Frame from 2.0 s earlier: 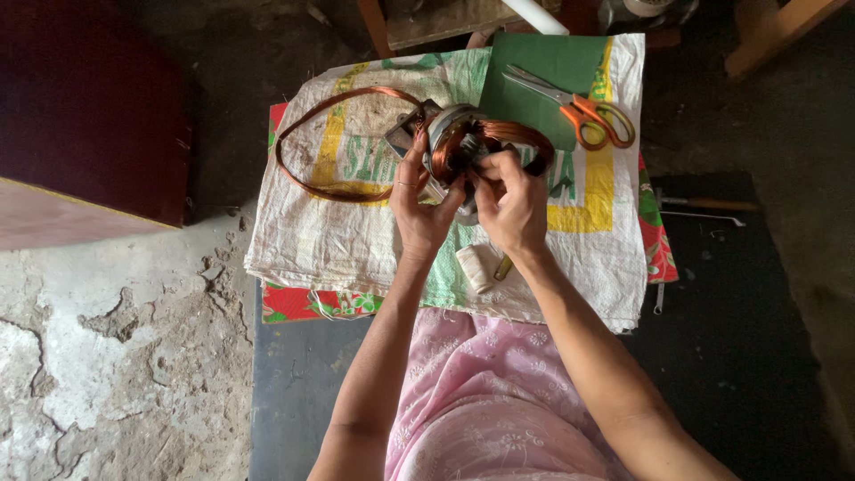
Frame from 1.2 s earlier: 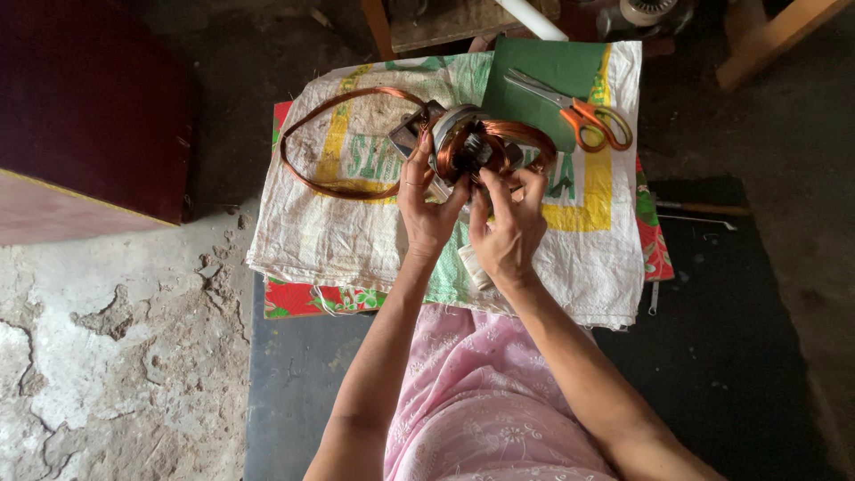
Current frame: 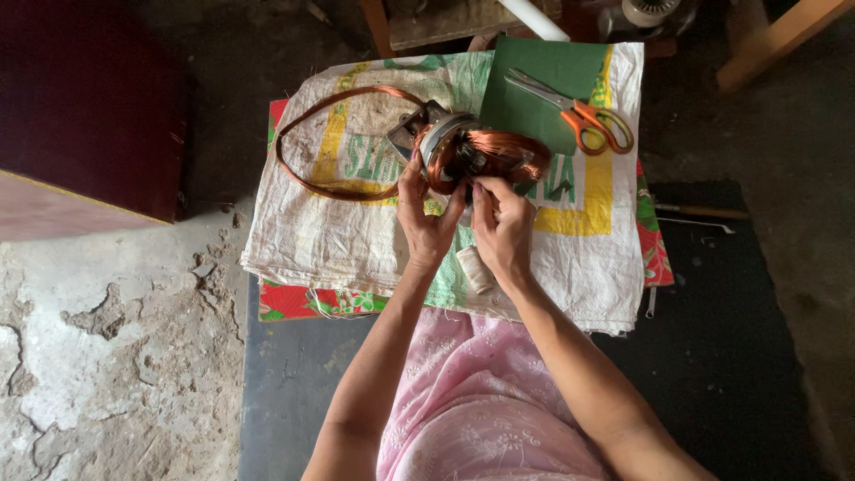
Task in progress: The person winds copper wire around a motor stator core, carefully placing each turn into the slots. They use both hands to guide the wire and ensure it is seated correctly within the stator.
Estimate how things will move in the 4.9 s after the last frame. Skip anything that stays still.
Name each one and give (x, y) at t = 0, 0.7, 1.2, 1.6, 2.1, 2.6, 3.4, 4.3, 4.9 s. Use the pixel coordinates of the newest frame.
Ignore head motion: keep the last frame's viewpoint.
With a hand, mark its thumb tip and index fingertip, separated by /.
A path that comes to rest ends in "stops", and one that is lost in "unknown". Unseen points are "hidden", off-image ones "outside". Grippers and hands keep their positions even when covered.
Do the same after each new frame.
left hand: (463, 187)/(415, 154) (462, 191)/(416, 157) (463, 191)/(415, 159) (462, 190)/(416, 157) (432, 168)/(397, 133) (434, 78)/(439, 79) (463, 125)/(463, 112) (439, 119)/(444, 115) (449, 130)/(451, 112)
right hand: (476, 188)/(471, 183) (476, 194)/(474, 181) (481, 196)/(476, 181) (482, 195)/(478, 178) (482, 192)/(476, 176) (482, 192)/(475, 178) (481, 190)/(476, 179) (484, 191)/(480, 181) (494, 181)/(488, 166)

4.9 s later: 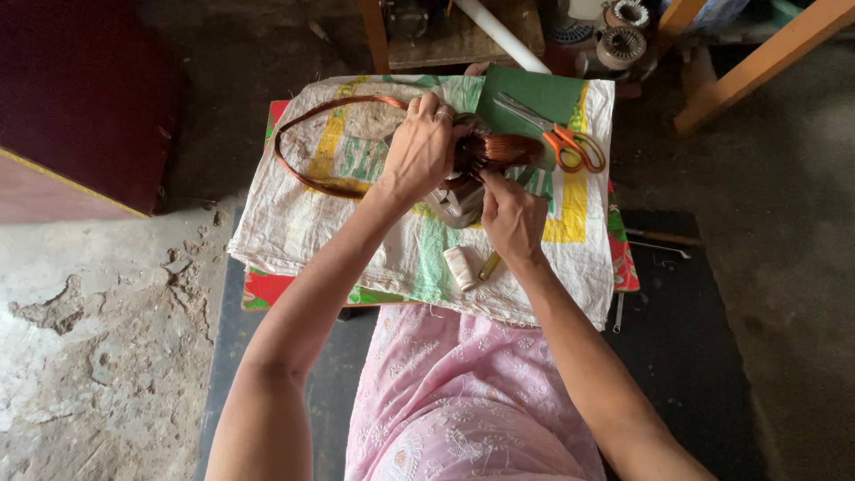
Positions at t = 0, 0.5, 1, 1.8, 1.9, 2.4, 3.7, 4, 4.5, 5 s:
left hand: (455, 135)/(457, 120) (471, 142)/(457, 128) (473, 131)/(458, 119) (460, 134)/(453, 121) (458, 126)/(451, 117) (455, 123)/(449, 115) (450, 149)/(440, 124) stops

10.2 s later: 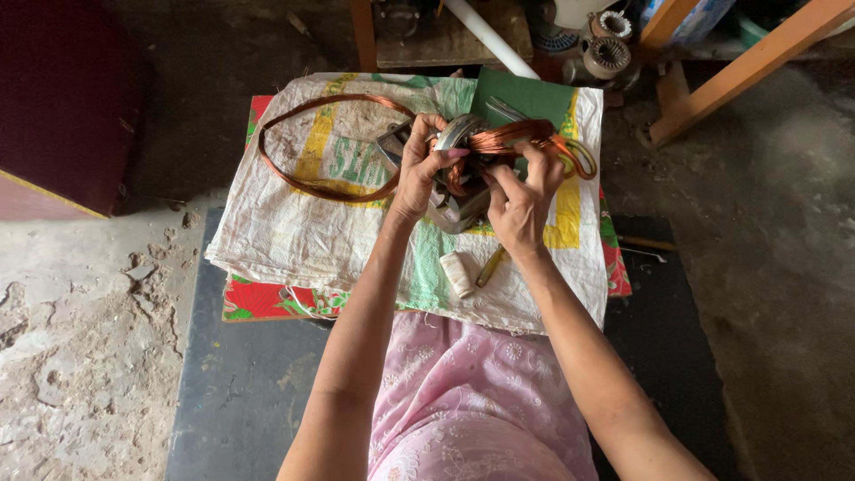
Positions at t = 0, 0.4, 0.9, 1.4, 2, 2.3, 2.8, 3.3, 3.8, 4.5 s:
left hand: (456, 153)/(445, 130) (458, 156)/(446, 133) (459, 156)/(448, 135) (459, 156)/(447, 138) (460, 157)/(449, 138) (459, 154)/(448, 139) (463, 154)/(450, 139) (422, 134)/(440, 125) (436, 147)/(450, 137) (440, 166)/(452, 145)

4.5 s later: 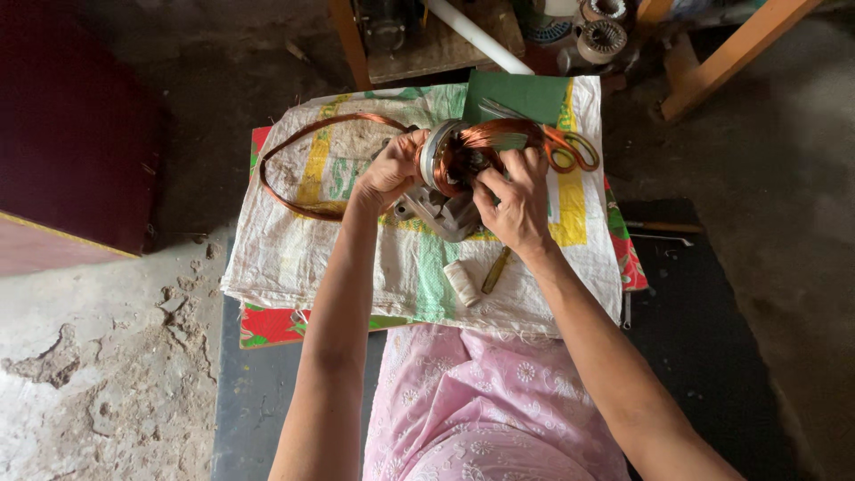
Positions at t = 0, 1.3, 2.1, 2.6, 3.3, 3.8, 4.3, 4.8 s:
left hand: (429, 174)/(437, 151) (421, 163)/(425, 139) (442, 165)/(438, 153) (418, 147)/(418, 142) (448, 144)/(452, 132) (449, 130)/(456, 119) (410, 140)/(413, 132) (431, 173)/(432, 158)

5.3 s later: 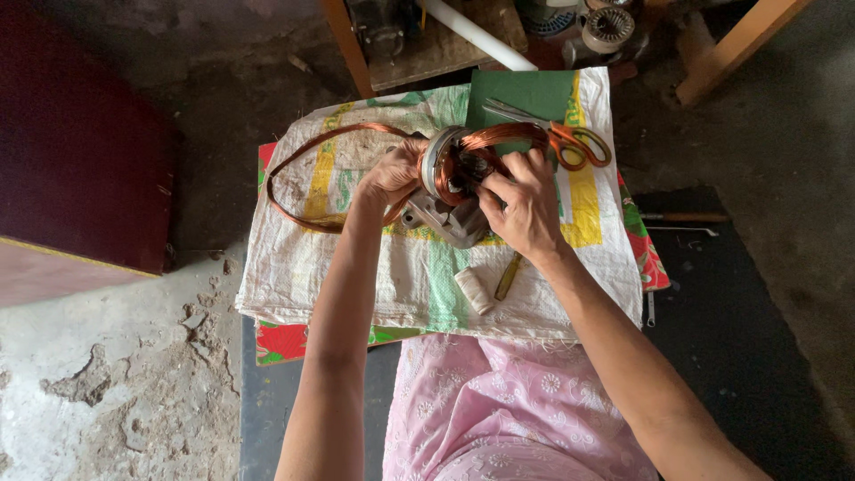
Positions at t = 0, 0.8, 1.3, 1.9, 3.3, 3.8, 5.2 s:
left hand: (426, 170)/(440, 160) (429, 168)/(444, 154) (430, 172)/(439, 160) (432, 169)/(445, 160) (444, 172)/(443, 162) (427, 167)/(446, 177) (454, 175)/(451, 168)

